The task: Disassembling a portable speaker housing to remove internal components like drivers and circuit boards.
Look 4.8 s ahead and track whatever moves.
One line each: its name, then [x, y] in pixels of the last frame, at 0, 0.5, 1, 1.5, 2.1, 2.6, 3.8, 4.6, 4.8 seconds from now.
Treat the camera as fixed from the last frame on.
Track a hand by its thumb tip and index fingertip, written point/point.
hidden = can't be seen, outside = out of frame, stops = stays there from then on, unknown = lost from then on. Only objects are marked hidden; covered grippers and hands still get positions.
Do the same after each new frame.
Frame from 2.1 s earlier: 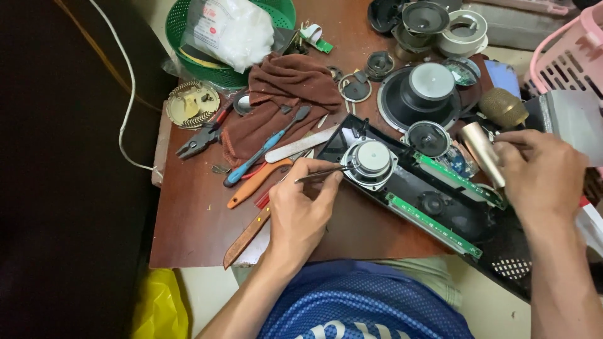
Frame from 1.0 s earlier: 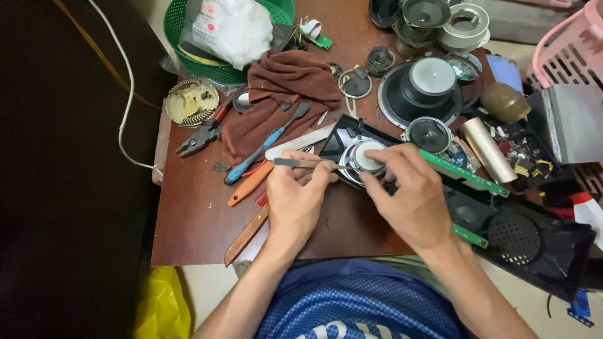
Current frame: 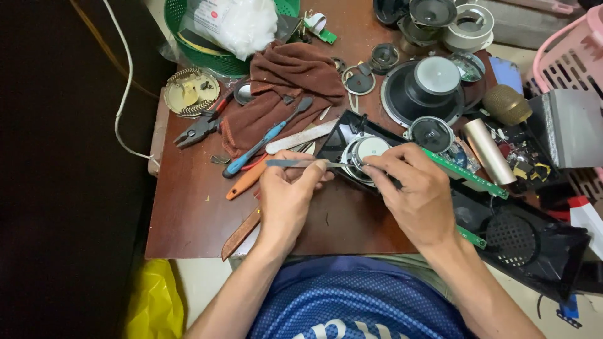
black speaker housing with driver: [451, 203] [446, 211] [445, 211] [443, 212] [442, 213] [442, 210] [446, 212] [451, 200] [451, 200]
metal tweezers: [303, 164] [305, 168] [309, 163] [311, 163] [312, 160] [311, 161] [316, 163] [329, 180] [330, 181]
left hand: [323, 161]/[319, 158] [320, 167]/[313, 164] [324, 164]/[320, 157] [327, 164]/[322, 158] [326, 162]/[320, 154] [325, 159]/[317, 159] [330, 162]/[332, 159] [340, 172]/[343, 170] [342, 172]/[344, 170]
right hand: [370, 163]/[365, 163] [360, 160]/[358, 161] [360, 161]/[361, 161] [364, 154]/[361, 156] [382, 146]/[377, 144] [511, 140]/[509, 142] [357, 172]/[387, 130] [350, 186]/[376, 133] [352, 185]/[376, 133]

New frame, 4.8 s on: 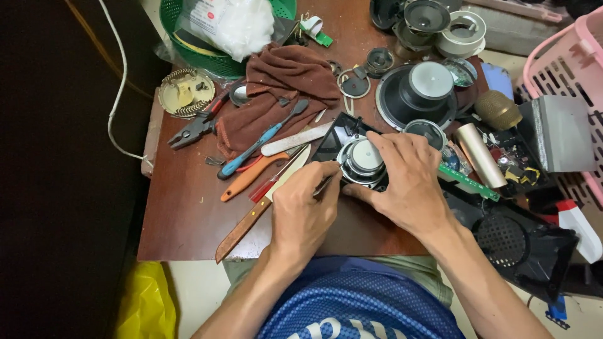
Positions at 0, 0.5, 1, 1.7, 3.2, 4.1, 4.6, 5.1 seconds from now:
metal tweezers: [324, 184] [322, 180] [322, 182] [316, 182] [320, 142] [322, 147] stops
left hand: [336, 174]/[338, 173] [334, 171]/[334, 174] [332, 173]/[336, 174] [328, 174]/[330, 175] [330, 148]/[331, 142] [327, 150]/[331, 143] [325, 153]/[332, 145] [326, 151]/[335, 146]
right hand: [346, 188]/[370, 136] [345, 188]/[370, 136] [345, 187]/[369, 136] [352, 175]/[354, 145] [504, 145]/[501, 142] [403, 157]/[415, 148] stops

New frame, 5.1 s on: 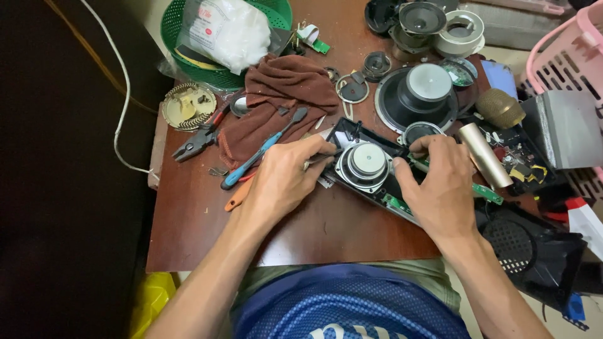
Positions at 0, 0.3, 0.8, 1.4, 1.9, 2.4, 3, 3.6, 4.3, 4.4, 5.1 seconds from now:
metal tweezers: [321, 157] [320, 156] [305, 146] [298, 142] [303, 147] [317, 153] [321, 157] [325, 162] [306, 145] [309, 149] [304, 141]
left hand: [326, 158]/[334, 153] [328, 156]/[333, 151] [315, 150]/[316, 146] [309, 144]/[308, 138] [316, 149]/[315, 141] [330, 156]/[334, 145] [334, 156]/[338, 151] [337, 162]/[345, 153] [317, 146]/[319, 139] [329, 152]/[328, 144] [322, 145]/[318, 142]
right hand: [400, 162]/[415, 149] [399, 163]/[414, 150] [399, 162]/[414, 150] [401, 161]/[413, 150] [376, 166]/[390, 149] [373, 170]/[380, 159] [375, 172]/[379, 160] [375, 173]/[380, 161] [372, 172]/[386, 152] [364, 178]/[381, 146] [444, 140]/[446, 136]

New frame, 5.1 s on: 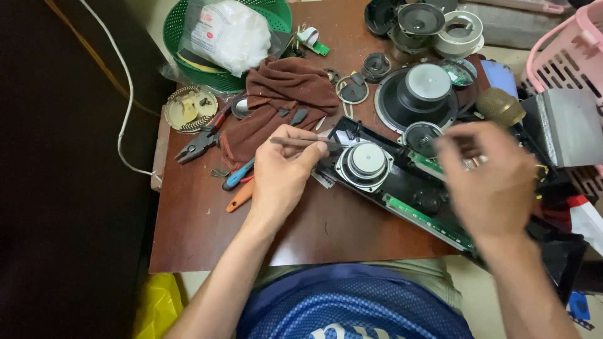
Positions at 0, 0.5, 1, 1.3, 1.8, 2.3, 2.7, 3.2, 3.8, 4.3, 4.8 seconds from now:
black speaker housing with driver: [449, 209] [449, 209] [448, 208] [437, 207] [428, 202] [425, 195] [427, 195] [420, 191] [423, 186] [429, 189] [424, 190]
metal tweezers: [303, 142] [317, 160] [331, 179] [322, 183] [323, 186] [323, 182] [322, 189] [297, 159] [270, 129] [260, 133] [260, 133]
left hand: [321, 146]/[318, 143] [325, 158]/[325, 153] [346, 176]/[345, 175] [336, 180]/[336, 179] [335, 184]/[338, 182] [336, 181]/[340, 181] [336, 186]/[341, 181] [304, 160]/[305, 159] [273, 141]/[269, 139] [290, 154]/[283, 141] [273, 158]/[273, 155]
right hand: [443, 140]/[445, 135] [509, 150]/[519, 145] [386, 188]/[408, 150] [384, 213]/[409, 149] [367, 206]/[393, 150] [361, 199]/[389, 142] [365, 199]/[391, 141] [361, 204]/[387, 138] [362, 199]/[389, 132] [339, 189]/[387, 116] [343, 188]/[386, 118]

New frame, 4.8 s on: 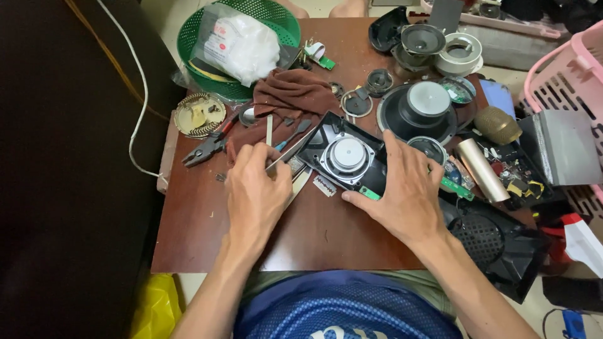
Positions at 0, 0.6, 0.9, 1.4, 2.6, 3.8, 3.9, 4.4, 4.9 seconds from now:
black speaker housing with driver: [421, 202] [421, 198] [427, 199] [434, 198] [440, 198] [441, 199] [441, 199] [438, 217] [427, 230]
red-handled screwdriver: [279, 197] [279, 197] [282, 190] [293, 182] hidden hidden hidden [323, 162] [319, 178]
left hand: [277, 166]/[277, 162] [293, 198]/[284, 183] [273, 206]/[275, 193] [301, 173]/[302, 171] [335, 156]/[330, 157] [329, 142]/[331, 156] [327, 142]/[328, 152] [337, 166]/[330, 155] [333, 174]/[332, 166]
right hand: [343, 197]/[386, 132] [342, 203]/[383, 139] [346, 200]/[386, 142] [364, 195]/[384, 145] [355, 182]/[383, 146] [356, 183]/[381, 148] [388, 164]/[380, 146] [376, 202]/[380, 150] [380, 184]/[389, 158]

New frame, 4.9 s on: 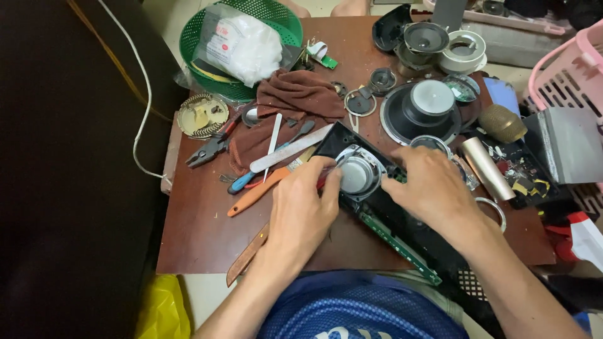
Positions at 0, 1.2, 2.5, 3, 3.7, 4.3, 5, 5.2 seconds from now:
black speaker housing with driver: [432, 228] [431, 227] [428, 228] [430, 225] [445, 208] [451, 201] stops
red-handled screwdriver: [323, 177] [326, 173] [319, 165] [330, 167] [331, 165] [328, 161] [333, 158] [325, 159]
left hand: [336, 173]/[335, 165] [343, 160]/[340, 161] [312, 148]/[315, 168] [338, 171]/[319, 177] [337, 169]/[322, 170] [333, 168]/[320, 156] [332, 151]/[319, 181] [343, 163]/[315, 158]
right hand: [384, 182]/[392, 157] [404, 180]/[409, 172] [402, 183]/[404, 176] [402, 181]/[408, 175] [385, 168]/[403, 150] [371, 167]/[405, 140] stops

